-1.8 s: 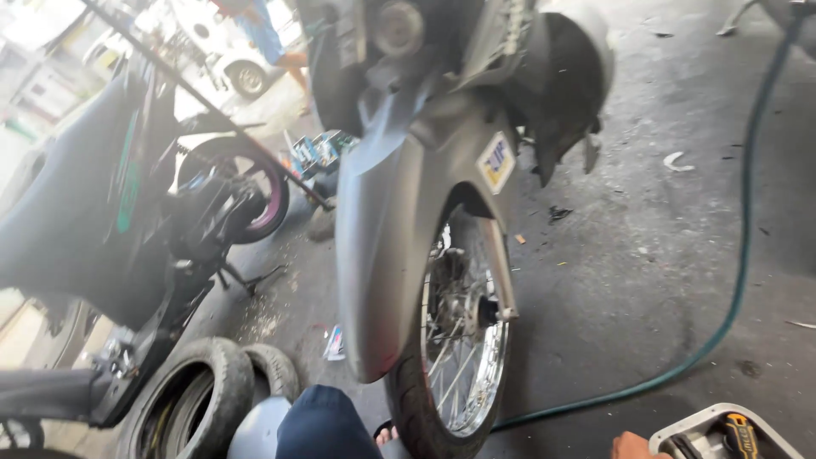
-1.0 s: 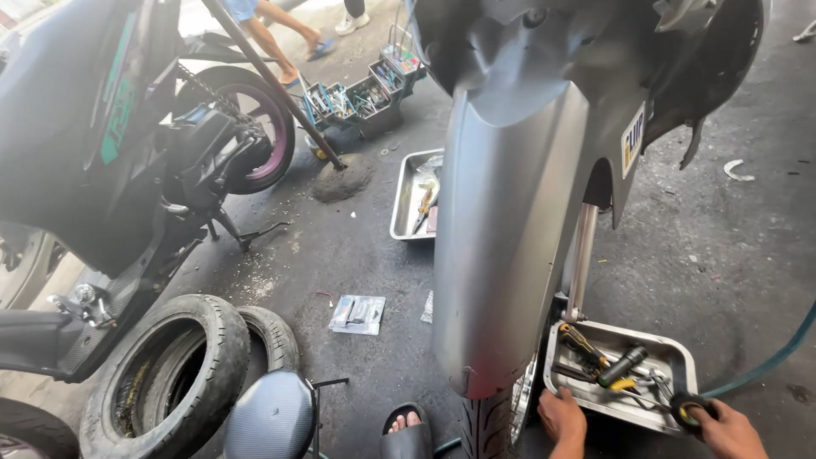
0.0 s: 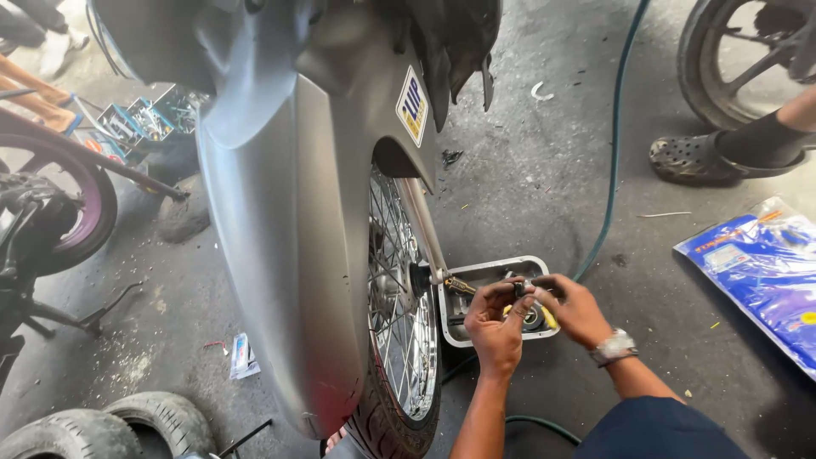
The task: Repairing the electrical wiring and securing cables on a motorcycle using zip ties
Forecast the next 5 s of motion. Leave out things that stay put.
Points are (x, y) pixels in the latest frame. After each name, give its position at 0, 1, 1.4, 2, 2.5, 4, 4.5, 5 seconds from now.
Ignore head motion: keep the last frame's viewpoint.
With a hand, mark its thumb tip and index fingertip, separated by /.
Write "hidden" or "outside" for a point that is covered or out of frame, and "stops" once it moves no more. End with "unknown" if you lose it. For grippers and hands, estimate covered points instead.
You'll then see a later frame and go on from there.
small black piece of electrical tape: (520, 289) (342, 50) hidden hidden hidden outside outside outside
left hand: (533, 297)/(513, 288) outside unknown
right hand: (539, 294)/(534, 280) (451, 116)/(423, 88) unknown

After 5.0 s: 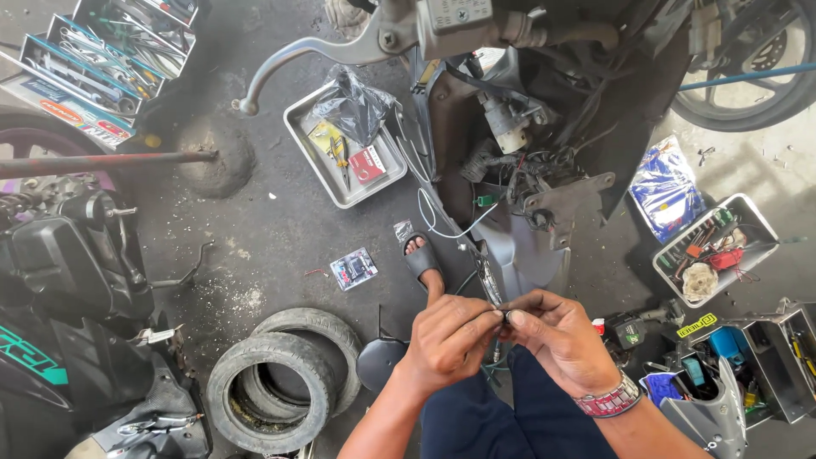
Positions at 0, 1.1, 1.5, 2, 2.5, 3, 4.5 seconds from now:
small black piece of electrical tape: (505, 319) (498, 229) (495, 215) (501, 207) (503, 209) hidden hidden
white wire: (441, 231) (430, 216) hidden hidden hidden (439, 219) (445, 248)
left hand: (493, 323)/(498, 316) (496, 227)/(492, 223) (495, 203)/(495, 197) (499, 202)/(499, 197) (500, 204)/(498, 197) (503, 205)/(501, 205) (516, 217)/(510, 212)
right hand: (515, 319)/(507, 312) (508, 225)/(504, 222) (489, 218)/(498, 217) (497, 215)/(496, 222) (498, 218)/(496, 224) (497, 223)/(488, 221) (502, 231)/(495, 241)

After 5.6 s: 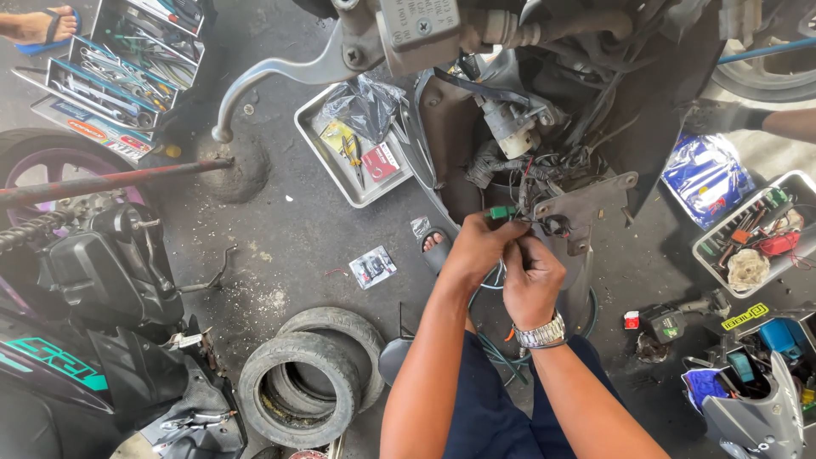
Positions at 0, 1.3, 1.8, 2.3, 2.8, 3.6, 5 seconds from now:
left hand: (526, 225)/(525, 229) (510, 218)/(513, 223) (530, 230)/(523, 236) (510, 222)/(510, 233) (524, 227)/(522, 234) (520, 229)/(516, 238) (508, 232)/(505, 250)

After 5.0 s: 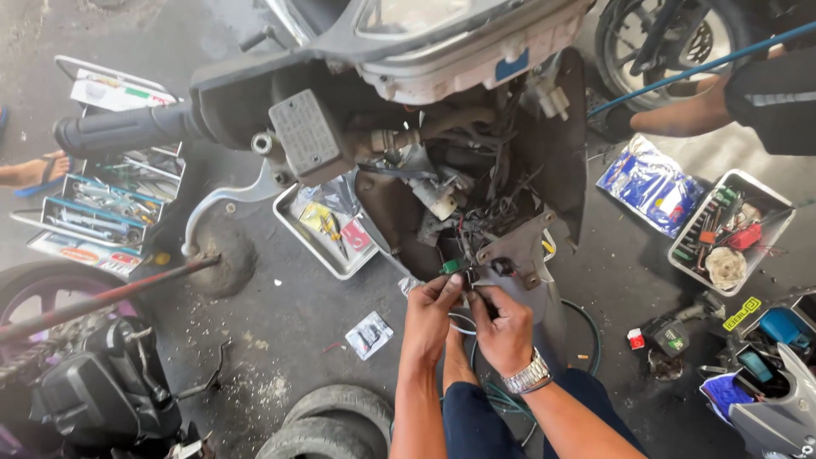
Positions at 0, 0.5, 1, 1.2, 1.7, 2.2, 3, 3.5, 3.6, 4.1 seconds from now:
left hand: (462, 277)/(462, 294) (471, 270)/(473, 275) (470, 275)/(471, 279) (487, 271)/(484, 271) (461, 269)/(465, 276) (485, 266)/(488, 275) (485, 273)/(485, 279) (461, 279)/(464, 292) (469, 281)/(469, 290) (462, 268)/(464, 280)

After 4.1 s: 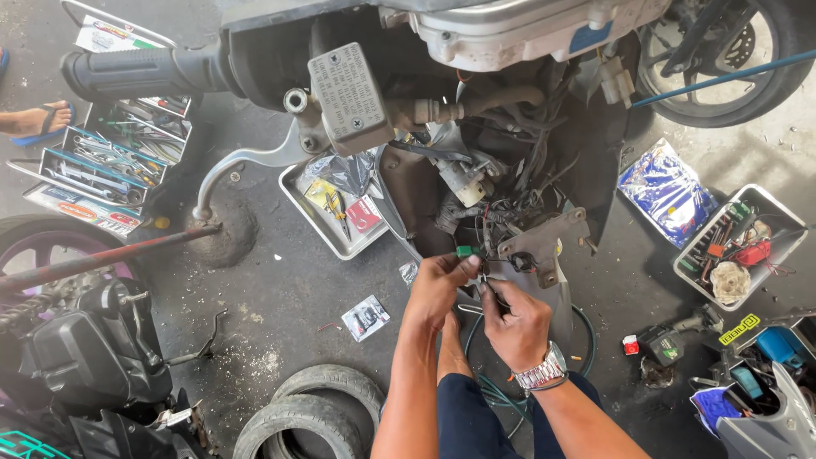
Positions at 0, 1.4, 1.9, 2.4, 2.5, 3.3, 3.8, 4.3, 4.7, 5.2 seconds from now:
white wire: (471, 307) (470, 313) (466, 312) (393, 281) (389, 277) (397, 303) (436, 287) (445, 282) (473, 357) (412, 182)
left hand: (480, 261)/(481, 273) (490, 266)/(488, 272) (474, 264)/(477, 278) (480, 260)/(473, 258) (478, 256)/(472, 253) (484, 263)/(479, 256) (466, 245)/(470, 276) (440, 316)/(436, 344) (456, 397)/(455, 371) (464, 198)/(464, 214)
right hand: (488, 282)/(484, 290) (487, 289)/(483, 290) (484, 289)/(480, 285) (480, 268)/(477, 264) (478, 261)/(479, 260) (488, 268)/(492, 265) (538, 326)/(532, 313) (584, 316)/(564, 315) (499, 310)/(491, 287) (480, 235)/(489, 239)

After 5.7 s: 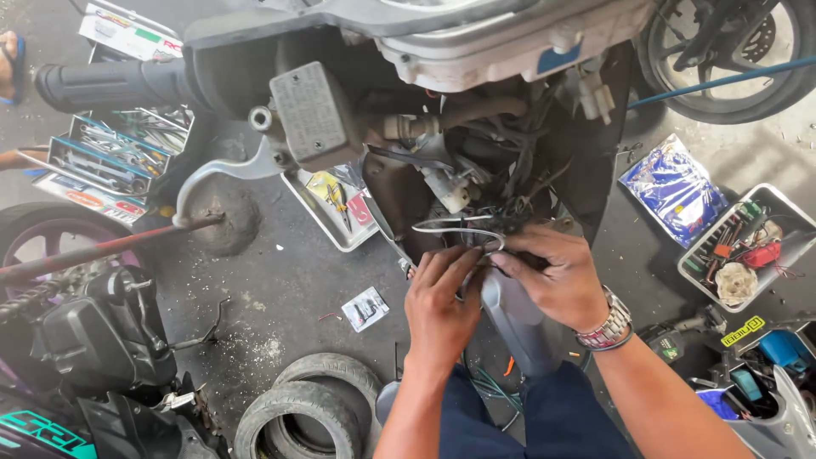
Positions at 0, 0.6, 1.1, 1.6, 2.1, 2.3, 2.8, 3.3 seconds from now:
white wire: (446, 227) (404, 240) (387, 244) (400, 228) (405, 220) (394, 209) (376, 224) (406, 215)
left hand: (479, 266)/(478, 252) (453, 261)/(452, 261) (439, 275)/(437, 274) (449, 261)/(449, 258) (448, 252)/(433, 235) (446, 260)/(430, 245) (445, 256)/(439, 252) (464, 244)/(455, 236)
right hand: (492, 252)/(494, 250) (504, 157)/(492, 152) (488, 132)/(500, 147) (529, 227)/(532, 211) (487, 234)/(475, 213) (474, 222)/(464, 205) (489, 225)/(473, 227) (493, 231)/(482, 215)

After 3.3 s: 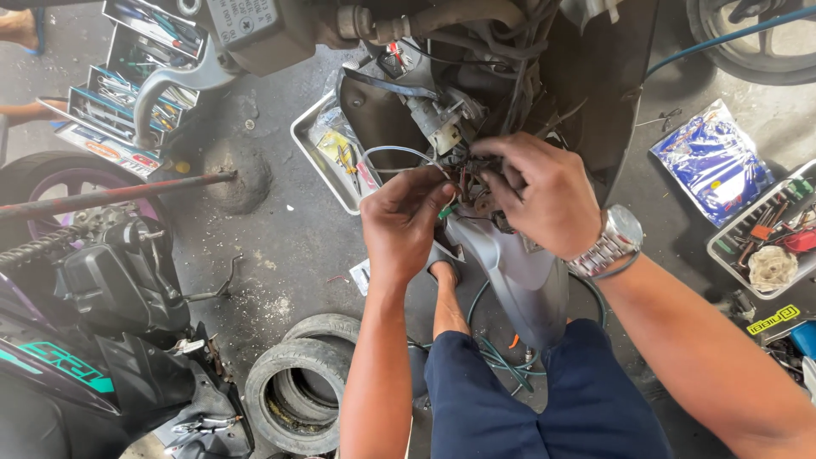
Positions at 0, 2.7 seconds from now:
left hand: (452, 185)/(443, 176) (462, 274)/(460, 275)
right hand: (487, 172)/(473, 152) (606, 212)/(610, 207)

